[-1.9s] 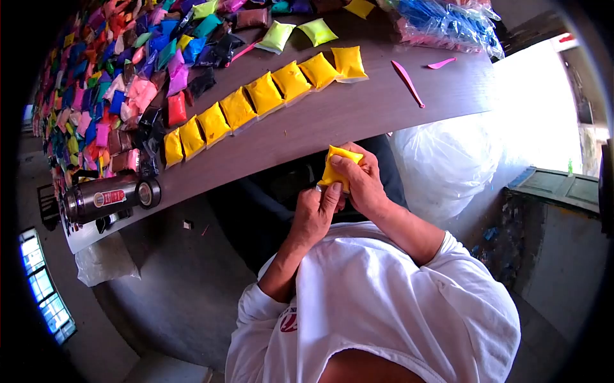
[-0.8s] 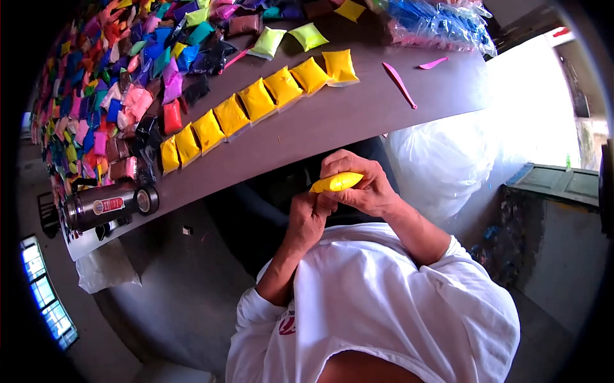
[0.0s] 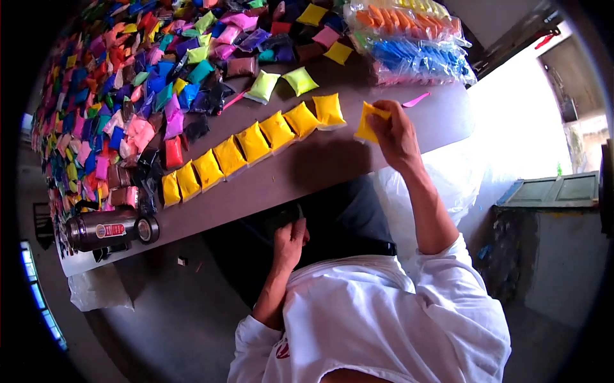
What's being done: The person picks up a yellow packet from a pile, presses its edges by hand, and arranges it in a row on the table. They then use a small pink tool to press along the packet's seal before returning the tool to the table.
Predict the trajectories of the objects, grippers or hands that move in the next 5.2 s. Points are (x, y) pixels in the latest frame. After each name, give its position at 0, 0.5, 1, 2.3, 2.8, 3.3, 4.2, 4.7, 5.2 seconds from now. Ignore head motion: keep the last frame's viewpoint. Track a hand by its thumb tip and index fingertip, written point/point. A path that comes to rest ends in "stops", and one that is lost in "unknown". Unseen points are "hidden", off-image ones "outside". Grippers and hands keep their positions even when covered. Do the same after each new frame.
yellow packet: (370, 124) (354, 108) stops
yellow packet: (171, 189) (171, 189) (171, 189) (161, 197) stops
yellow packet: (188, 181) (188, 181) (188, 181) (176, 191) stops
yellow packet: (207, 169) (207, 169) (207, 169) (196, 179) (194, 184) stops
yellow packet: (229, 157) (229, 157) (229, 157) (214, 164) (214, 173) stops
yellow packet: (253, 143) (253, 143) (253, 143) (253, 143) (251, 143) (237, 159) stops
yellow packet: (277, 131) (277, 131) (277, 131) (277, 131) (272, 127) (257, 142) (257, 148) stops
left hand: (303, 219)/(305, 234) (281, 213)/(289, 227) (287, 218)/(292, 227) (284, 214)/(293, 223) (286, 216)/(293, 230) (286, 217)/(293, 230) (293, 215)/(297, 228) (299, 227)/(296, 230) (255, 220)/(266, 224)
right hand: (371, 116)/(376, 108) (354, 103)/(358, 83) (219, 217)/(200, 194) (212, 218)/(203, 184) (248, 178)/(249, 141) (244, 192)/(249, 155) (310, 154)/(318, 130) (312, 147)/(309, 131) (317, 150)/(315, 122)

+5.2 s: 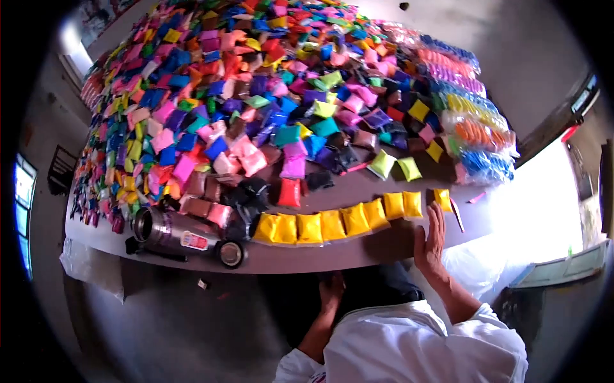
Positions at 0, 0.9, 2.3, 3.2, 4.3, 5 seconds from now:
yellow packet: hidden hidden hidden hidden (340, 75) (361, 87)
yellow packet: hidden hidden hidden hidden (346, 93) (366, 96)
left hand: (328, 272)/(338, 277) (272, 289)/(274, 297) unknown
right hand: (424, 227)/(430, 207) (442, 179)/(444, 162) (402, 65)/(404, 64) (367, 31)/(371, 32) (346, 75)/(340, 67) (367, 97)/(367, 82)

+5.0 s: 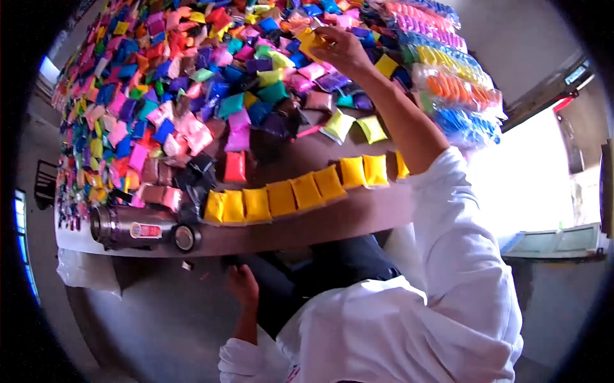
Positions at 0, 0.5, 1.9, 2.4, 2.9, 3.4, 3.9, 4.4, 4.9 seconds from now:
yellow packet: hidden (392, 144) (371, 248) (361, 258) (358, 256) (357, 259) (350, 259) (355, 262) (356, 273)
yellow packet: (309, 42) (352, 123) stops
yellow packet: (314, 52) (354, 142) stops
left hand: (241, 269)/(240, 272) (245, 265)/(243, 271) (327, 256)/(343, 264) (352, 270)/(353, 265) (350, 271)/(354, 276) (324, 264)/(344, 274) (335, 263)/(346, 275) (333, 266)/(341, 279) (344, 273)/(342, 266)
right hand: (313, 52)/(314, 36) (386, 122)/(384, 110) (375, 241)/(358, 240) (362, 260)/(355, 257) (358, 257)/(353, 264) (361, 251)/(349, 254) (362, 252)/(354, 243) (367, 263)/(359, 253) (370, 270)/(361, 261)

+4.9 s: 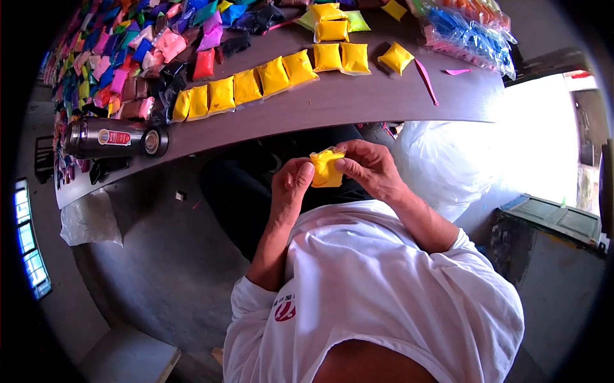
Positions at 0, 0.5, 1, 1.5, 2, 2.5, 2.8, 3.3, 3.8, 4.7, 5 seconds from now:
yellow packet: (326, 169) (324, 171) (328, 180) stops
left hand: (310, 166)/(313, 164) (322, 172)/(325, 166) (329, 177)/(328, 171) (327, 172)/(328, 169) (329, 172)/(329, 170) (330, 174)/(330, 173) stops
right hand: (341, 162)/(332, 153) (334, 169)/(329, 155) (335, 171)/(332, 163) (334, 170)/(329, 163) (330, 164)/(323, 160) (333, 167)/(329, 164) (352, 141)/(351, 146) (342, 174)/(339, 163) (339, 172)/(335, 165) (334, 175)/(331, 167) (336, 170)/(333, 159)

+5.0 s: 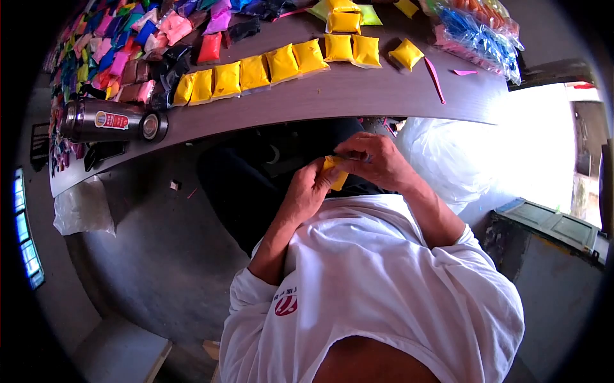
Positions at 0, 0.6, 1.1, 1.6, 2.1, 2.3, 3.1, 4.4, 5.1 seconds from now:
yellow packet: (336, 173) (338, 172) (341, 171) (337, 171) (355, 170) hidden hidden hidden hidden
yellow packet: (342, 5) (342, 5) (342, 5) (342, 5) (342, 5) (342, 5) outside (317, 152) (321, 156)
left hand: (338, 169)/(335, 166) (337, 168)/(335, 170) (339, 169)/(336, 171) (336, 171)/(332, 173) (341, 182)/(335, 178) (327, 175)/(325, 178) (312, 168)/(316, 177) (323, 165)/(328, 171) (328, 171)/(329, 172)
right hand: (344, 162)/(341, 150) (345, 149)/(341, 150) (340, 148)/(336, 153) (348, 157)/(341, 155) (358, 149)/(358, 146) outside (342, 6)/outside (324, 148)/(318, 157) (328, 147)/(321, 151)

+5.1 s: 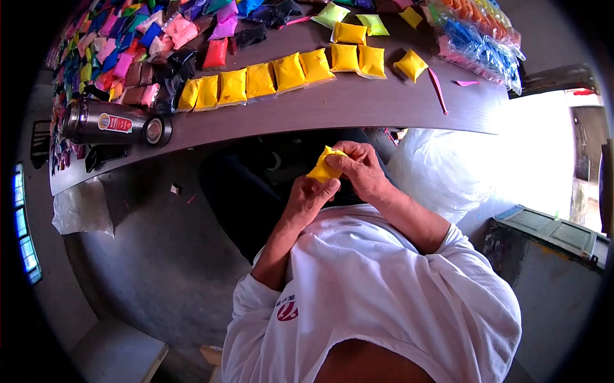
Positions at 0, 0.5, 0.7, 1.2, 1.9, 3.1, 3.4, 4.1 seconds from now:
yellow packet: (326, 166) (335, 161) (336, 164) (338, 162) (339, 159) (336, 160) stops

